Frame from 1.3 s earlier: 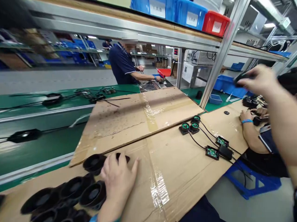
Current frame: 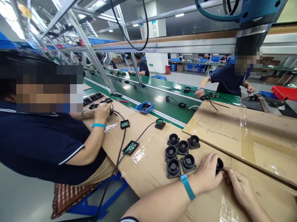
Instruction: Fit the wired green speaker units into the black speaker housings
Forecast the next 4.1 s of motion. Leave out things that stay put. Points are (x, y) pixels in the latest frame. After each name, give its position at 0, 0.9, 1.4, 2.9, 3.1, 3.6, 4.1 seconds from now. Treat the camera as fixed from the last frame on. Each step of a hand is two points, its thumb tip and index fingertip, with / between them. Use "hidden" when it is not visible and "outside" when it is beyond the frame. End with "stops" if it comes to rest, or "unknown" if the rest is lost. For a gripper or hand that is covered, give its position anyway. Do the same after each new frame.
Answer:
left hand: (224, 174)/(221, 155) (220, 167)/(218, 154) (221, 171)/(221, 158) (219, 167)/(217, 155) (219, 167)/(218, 155) (217, 168)/(218, 154) (216, 167)/(217, 154)
right hand: (229, 171)/(223, 171) (229, 164)/(222, 161) (229, 164)/(220, 163) (228, 164)/(221, 170) (227, 164)/(220, 165) stops

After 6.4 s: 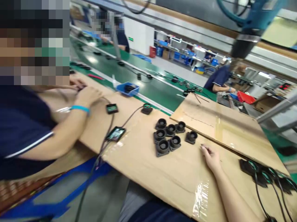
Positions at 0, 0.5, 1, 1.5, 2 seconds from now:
right hand: (203, 148)/(201, 148) (199, 148)/(198, 148) (229, 161)/(224, 156) (213, 166)/(213, 162) (211, 168)/(216, 164)

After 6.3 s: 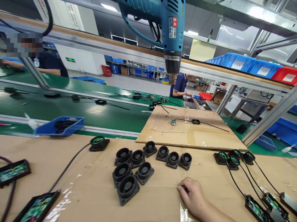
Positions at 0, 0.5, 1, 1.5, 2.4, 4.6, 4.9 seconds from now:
black speaker housing: hidden hidden outside (183, 174) hidden (174, 165) (174, 165)
black speaker housing: hidden hidden outside (191, 198) (164, 186) (157, 182) (157, 182)
black speaker housing: hidden hidden hidden hidden hidden (176, 174) (171, 177)
right hand: (181, 187)/(179, 190) (181, 185)/(180, 187) (184, 183)/(181, 180) (197, 197)/(194, 182) (178, 184)/(176, 180) (223, 131)/(222, 128) (177, 128)/(176, 117)

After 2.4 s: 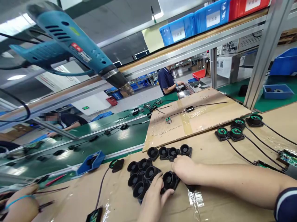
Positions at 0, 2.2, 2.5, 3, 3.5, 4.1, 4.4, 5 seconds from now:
black speaker housing: (169, 180) (161, 180) stops
black speaker housing: hidden (173, 169) (173, 175) (173, 175) (188, 173) (188, 173) (186, 175) (190, 178)
wired green speaker unit: (168, 120) (168, 120) (168, 120) (170, 122) (197, 146) (207, 176) (188, 178) (190, 177)
left hand: (169, 187)/(163, 190) (177, 167)/(174, 157) (183, 189)/(176, 177) (177, 184)/(162, 172) (193, 176)/(183, 162) (191, 179)/(182, 166) (186, 179)/(181, 169) (191, 181)/(187, 170)
right hand: (179, 175)/(177, 172) (206, 109)/(205, 106) (171, 124)/(166, 115) (171, 124)/(168, 121) (194, 152)/(194, 139) (201, 186)/(200, 167) (182, 183)/(187, 172) (188, 184)/(186, 174)

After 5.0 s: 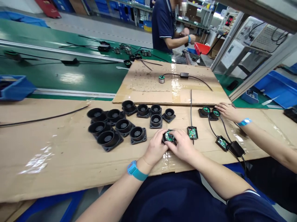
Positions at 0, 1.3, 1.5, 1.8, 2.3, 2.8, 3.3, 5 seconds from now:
black speaker housing: (169, 115) (171, 113) (173, 120) (175, 120) (175, 122) (172, 120) (176, 122) (175, 126)
black speaker housing: (168, 138) (234, 110) (242, 107) (224, 115) (225, 113) (226, 111) (227, 108) hidden
wired green speaker unit: (169, 137) (237, 109) (245, 106) (226, 113) (226, 111) (227, 109) (228, 105) hidden
wired green speaker unit: (161, 79) (161, 79) (161, 79) (161, 79) (159, 79) (192, 102) (179, 120) (177, 124)
left hand: (169, 140)/(168, 131) (175, 119)/(178, 112) (177, 121)/(176, 115) (176, 124)/(176, 111) (176, 127)/(174, 113) (176, 121)/(172, 112) (174, 124)/(177, 114) (172, 138)/(166, 120)

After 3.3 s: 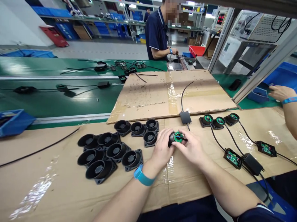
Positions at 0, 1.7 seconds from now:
black speaker housing: (174, 139) (171, 148)
left hand: (172, 142)/(175, 131) (169, 164)/(162, 139)
right hand: (175, 142)/(176, 130) (170, 146)/(170, 146)

